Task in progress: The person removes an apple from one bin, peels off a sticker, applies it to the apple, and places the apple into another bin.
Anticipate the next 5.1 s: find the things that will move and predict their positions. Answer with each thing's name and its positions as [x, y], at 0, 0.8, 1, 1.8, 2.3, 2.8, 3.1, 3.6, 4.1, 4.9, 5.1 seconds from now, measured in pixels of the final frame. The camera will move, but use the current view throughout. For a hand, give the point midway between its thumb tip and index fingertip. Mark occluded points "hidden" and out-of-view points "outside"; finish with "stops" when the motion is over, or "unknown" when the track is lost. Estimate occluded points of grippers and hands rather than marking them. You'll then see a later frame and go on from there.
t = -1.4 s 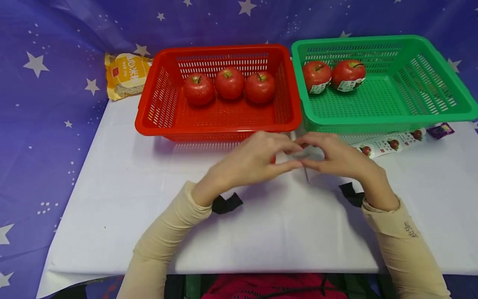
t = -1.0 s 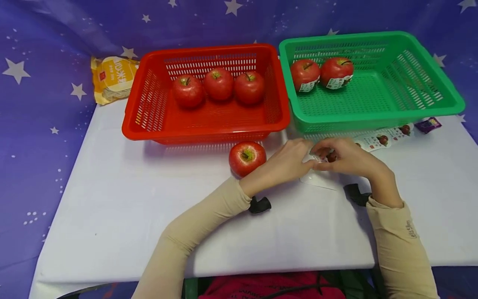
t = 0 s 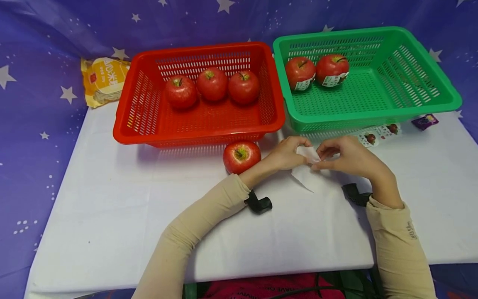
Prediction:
red apple: [242, 158] [242, 158] [242, 158] [242, 158] [242, 158] [242, 158] [242, 158] [242, 158] [240, 156] [252, 157] [254, 157]
apple label sticker: [314, 154] [309, 151] [308, 151] [347, 144] [357, 133] [318, 145] [299, 145] [266, 159] [271, 142] [267, 152] [268, 152]
left hand: [311, 155] [309, 151] [309, 153] [304, 158] [314, 151] [314, 147] [300, 149] [271, 168] [242, 164] [255, 161] [259, 160]
right hand: [314, 164] [321, 158] [320, 159] [361, 140] [366, 131] [313, 149] [309, 142] [272, 160] [269, 146] [267, 156] [266, 156]

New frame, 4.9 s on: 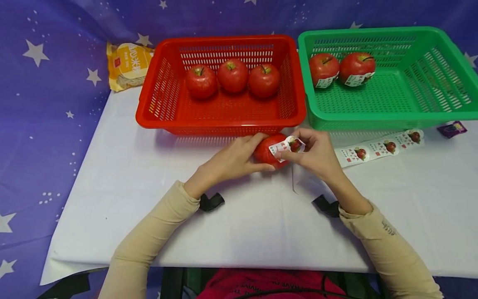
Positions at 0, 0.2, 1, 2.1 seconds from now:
left hand: [272, 156] [276, 156] [278, 150] [279, 149]
right hand: [285, 151] [283, 152] [276, 142] [290, 133]

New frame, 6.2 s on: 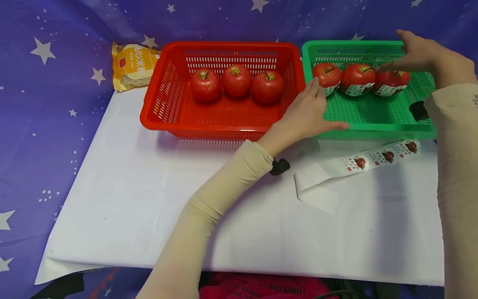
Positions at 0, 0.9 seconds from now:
left hand: [333, 110] [164, 95]

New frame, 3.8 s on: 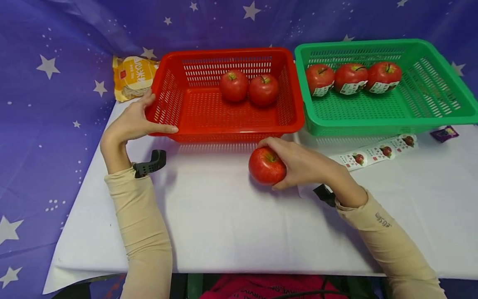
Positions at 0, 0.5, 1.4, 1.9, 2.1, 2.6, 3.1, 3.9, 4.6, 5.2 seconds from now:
white sticker backing strip: [341, 162] [341, 162] [340, 160] [324, 170] [321, 167] [320, 156] [320, 158] [324, 158] [321, 158] [331, 155]
apple label sticker: [353, 159] [353, 159] hidden hidden hidden hidden [319, 155] [325, 157] [323, 158] [368, 134]
left hand: [165, 107] [177, 101] [284, 165] [320, 155] [321, 156] [325, 146] [320, 136] [318, 138] [318, 137] [323, 155]
right hand: [264, 170] [263, 166] [319, 167] [319, 178] [315, 187] [323, 155] [326, 155] unknown

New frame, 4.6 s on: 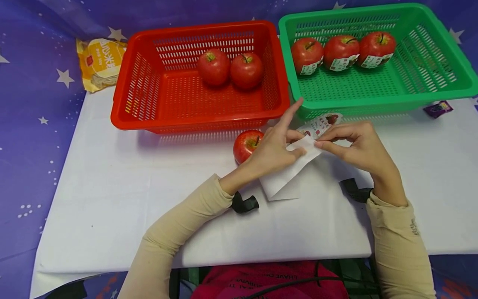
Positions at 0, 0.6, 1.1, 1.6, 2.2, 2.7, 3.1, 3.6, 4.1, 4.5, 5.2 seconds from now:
red apple: [251, 148] [251, 148] [251, 148] [251, 148] [252, 151] [258, 148] [259, 147] [263, 146] [262, 145] [266, 149] [262, 147]
white sticker backing strip: [305, 152] [315, 148] [310, 148] [295, 153] stops
apple label sticker: [311, 144] [359, 116] [366, 107] [305, 127] [304, 124] [278, 142] [274, 144] [273, 142] [271, 139] [272, 145] [266, 146]
left hand: [305, 124] [310, 143] [322, 141] [303, 132] [262, 152] [262, 149] [264, 150] [263, 143] [260, 144] [264, 145] [264, 142]
right hand: [318, 145] [371, 109] [376, 107] [307, 124] [299, 122] [274, 144] [270, 143] [271, 140] [270, 131] [260, 134] [267, 127]

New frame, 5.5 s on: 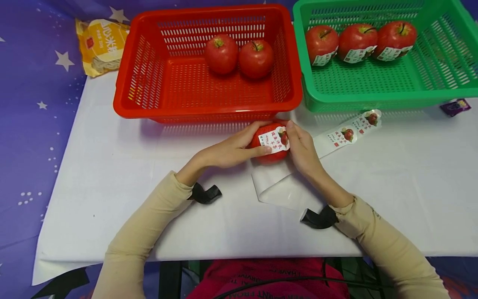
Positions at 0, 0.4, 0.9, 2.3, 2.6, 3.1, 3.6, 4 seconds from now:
red apple: [270, 142] [268, 141] [272, 145] [373, 22] [330, 60] [325, 74] stops
apple label sticker: [274, 140] [271, 136] [274, 145] [374, 26] [331, 68] [325, 87] [329, 89] hidden
left hand: [270, 137] [266, 136] [274, 130] [325, 88] [326, 78] [326, 78] [281, 67] unknown
right hand: [278, 123] [275, 122] [274, 125] [369, 7] [327, 49] [321, 71] [320, 26] unknown

